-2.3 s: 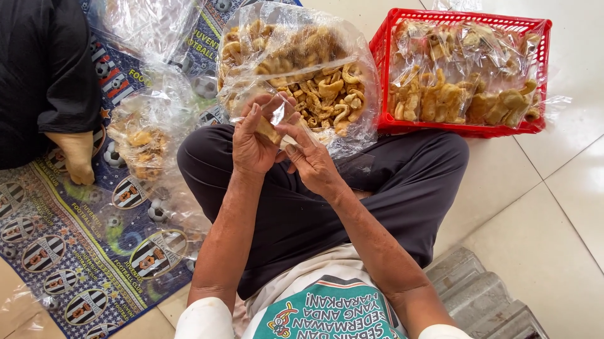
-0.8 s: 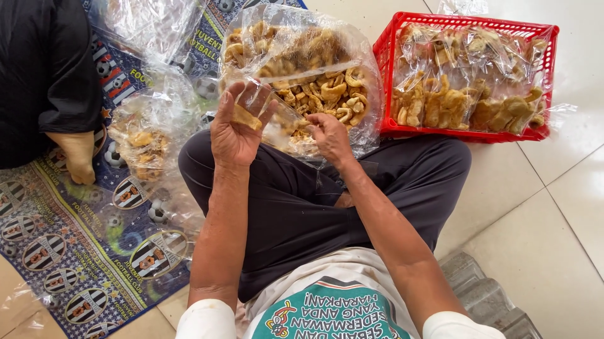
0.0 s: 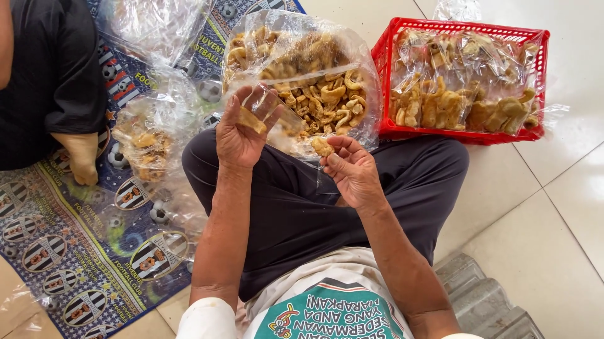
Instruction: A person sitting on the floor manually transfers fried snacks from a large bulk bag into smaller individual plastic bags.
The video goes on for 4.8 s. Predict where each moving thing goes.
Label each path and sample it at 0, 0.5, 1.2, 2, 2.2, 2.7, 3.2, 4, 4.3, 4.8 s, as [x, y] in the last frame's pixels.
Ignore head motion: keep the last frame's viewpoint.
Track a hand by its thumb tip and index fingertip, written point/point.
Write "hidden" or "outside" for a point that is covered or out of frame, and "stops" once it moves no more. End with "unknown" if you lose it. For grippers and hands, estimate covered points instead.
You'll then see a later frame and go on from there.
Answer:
small clear plastic bag: [271, 115] [274, 121] [276, 118] [276, 123] [278, 119] stops
curled fried snack piece: [322, 147] [299, 138] [285, 116] [282, 124] [282, 118] [290, 124] [289, 121] [295, 123] [294, 123] [290, 130]
left hand: [232, 99]/[244, 91] [236, 101]/[250, 92] [245, 102]/[260, 91] [266, 113]/[267, 92] [273, 119]/[275, 101] [264, 110]/[277, 103] [275, 118]/[278, 104] [271, 117]/[272, 113] [265, 109]/[273, 103] [272, 115]/[276, 104]
right hand: [331, 155]/[332, 141] [303, 146]/[309, 137] [283, 122]/[296, 117] [288, 138]/[290, 133] [295, 131]/[299, 129] [297, 133]/[302, 130] [299, 141]/[296, 121] [287, 148]/[285, 132] [297, 145]/[295, 134] [299, 142]/[298, 128]

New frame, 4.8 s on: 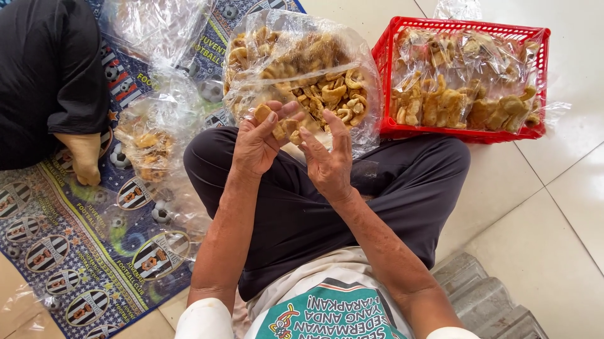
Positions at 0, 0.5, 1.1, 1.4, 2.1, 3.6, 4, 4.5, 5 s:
small clear plastic bag: [281, 122] [282, 116] [281, 113] [277, 113] [276, 113] [272, 110] [271, 109] [265, 117] [270, 112]
left hand: [273, 114]/[276, 104] [284, 123]/[279, 108] [271, 120]/[274, 113] [273, 114]/[273, 106] [267, 112]/[262, 107] [265, 110]/[265, 109] [262, 112]/[262, 111] [243, 97]/[241, 92] [255, 98]/[252, 97]
right hand: [300, 141]/[299, 127] [302, 133]/[299, 127] [314, 138]/[294, 110] [314, 142]/[290, 118] [310, 147]/[284, 125] [303, 153]/[283, 118] [302, 145]/[290, 109] [338, 108]/[334, 101] [317, 102]/[314, 98]

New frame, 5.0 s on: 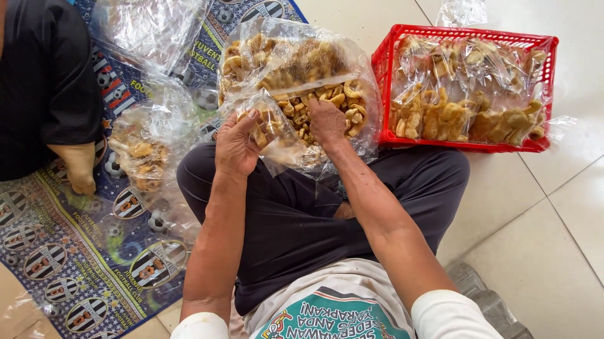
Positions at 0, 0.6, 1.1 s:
right hand: [317, 112]/[314, 108] [342, 155]/[345, 151] [327, 170]/[333, 161]

